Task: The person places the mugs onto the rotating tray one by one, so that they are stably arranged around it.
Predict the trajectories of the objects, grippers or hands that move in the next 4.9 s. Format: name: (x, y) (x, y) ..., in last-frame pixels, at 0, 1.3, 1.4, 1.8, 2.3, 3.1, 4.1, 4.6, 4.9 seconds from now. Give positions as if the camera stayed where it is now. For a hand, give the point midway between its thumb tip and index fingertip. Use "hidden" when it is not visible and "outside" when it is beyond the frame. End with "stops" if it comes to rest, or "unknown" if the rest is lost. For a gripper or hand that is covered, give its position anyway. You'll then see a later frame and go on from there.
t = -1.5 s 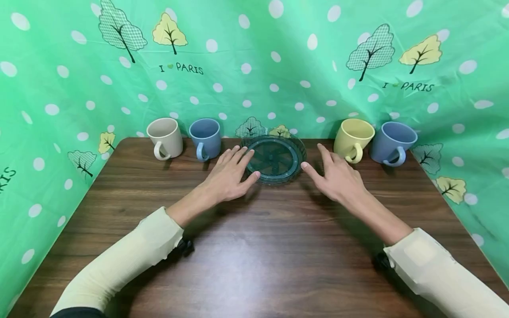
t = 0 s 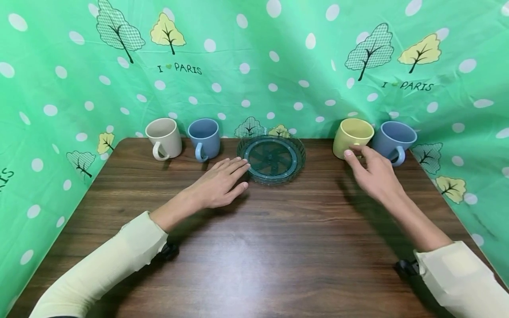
yellow mug: (353, 138) (352, 140) (352, 140) (352, 140) (352, 139) (353, 138) (341, 136) (332, 136) (331, 133)
right hand: (358, 148) (374, 149) (374, 149) (371, 150) (362, 148) (355, 152) (346, 153) (341, 154) (341, 151)

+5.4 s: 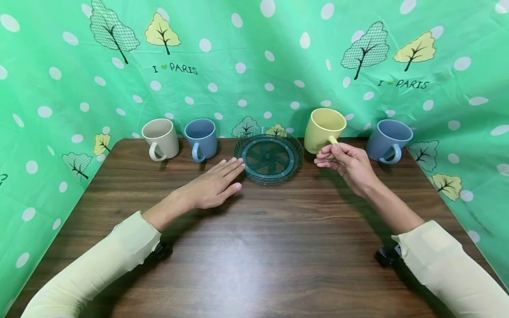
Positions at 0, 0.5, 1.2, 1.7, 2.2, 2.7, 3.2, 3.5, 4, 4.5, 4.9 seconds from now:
yellow mug: (324, 131) (316, 132) (292, 141) (283, 145) (274, 149) (269, 151) (264, 153) (267, 153) (268, 153) (264, 154) (261, 155)
right hand: (336, 148) (330, 151) (311, 160) (302, 162) (294, 167) (290, 167) (287, 172) (289, 171) (290, 173) (288, 169) (287, 170)

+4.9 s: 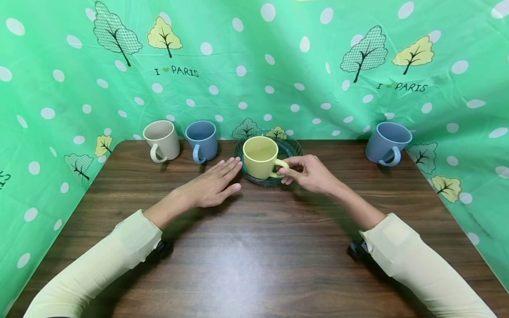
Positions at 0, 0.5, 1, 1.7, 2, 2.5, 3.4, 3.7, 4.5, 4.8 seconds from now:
right hand: (287, 172) (288, 171) (303, 167) (338, 157) (351, 156) (370, 152) (394, 151) (402, 151) (411, 151) (409, 152)

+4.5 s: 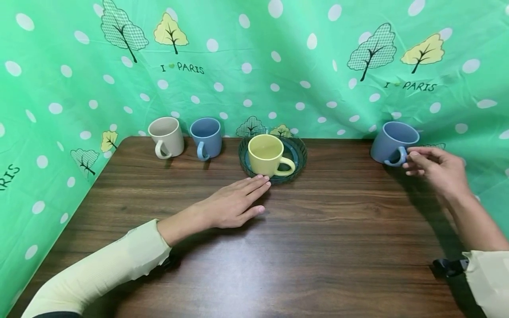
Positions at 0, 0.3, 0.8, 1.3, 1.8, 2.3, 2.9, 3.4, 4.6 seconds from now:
blue mug: (394, 143) (394, 143) (394, 143) (394, 142) (394, 143) (390, 142) (387, 137) (368, 139) (344, 136)
right hand: (418, 151) (416, 153) (406, 155) (403, 152) (401, 155) (401, 156) (399, 152) (382, 155) (360, 154)

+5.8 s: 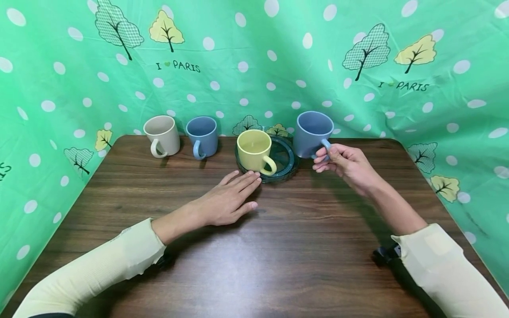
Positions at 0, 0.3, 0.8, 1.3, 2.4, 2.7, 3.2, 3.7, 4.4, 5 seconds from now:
blue mug: (313, 134) (305, 137) (295, 140) (292, 143) (285, 147) (285, 146) (285, 145) (285, 144) (284, 146) (282, 150)
right hand: (331, 153) (324, 154) (316, 156) (312, 157) (306, 160) (309, 156) (312, 151) (315, 146) (313, 143) (311, 146)

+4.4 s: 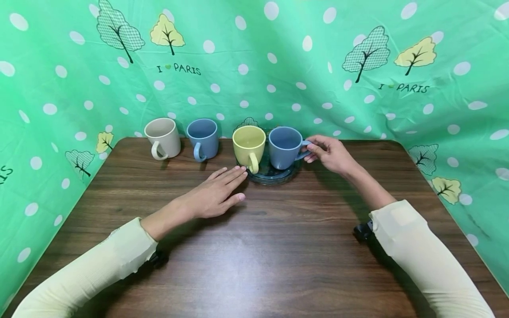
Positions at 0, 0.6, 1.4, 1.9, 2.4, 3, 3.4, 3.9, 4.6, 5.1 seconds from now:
blue mug: (285, 148) (282, 152) (275, 158) (274, 158) (274, 158) stops
left hand: (253, 186) (250, 184) (248, 188) (247, 189) (246, 186) (246, 182) (245, 181) (243, 182) (240, 178) (232, 172)
right hand: (313, 145) (312, 148) (305, 152) (304, 153) (303, 151) (313, 141) (310, 143) (312, 145) (314, 150) (314, 152)

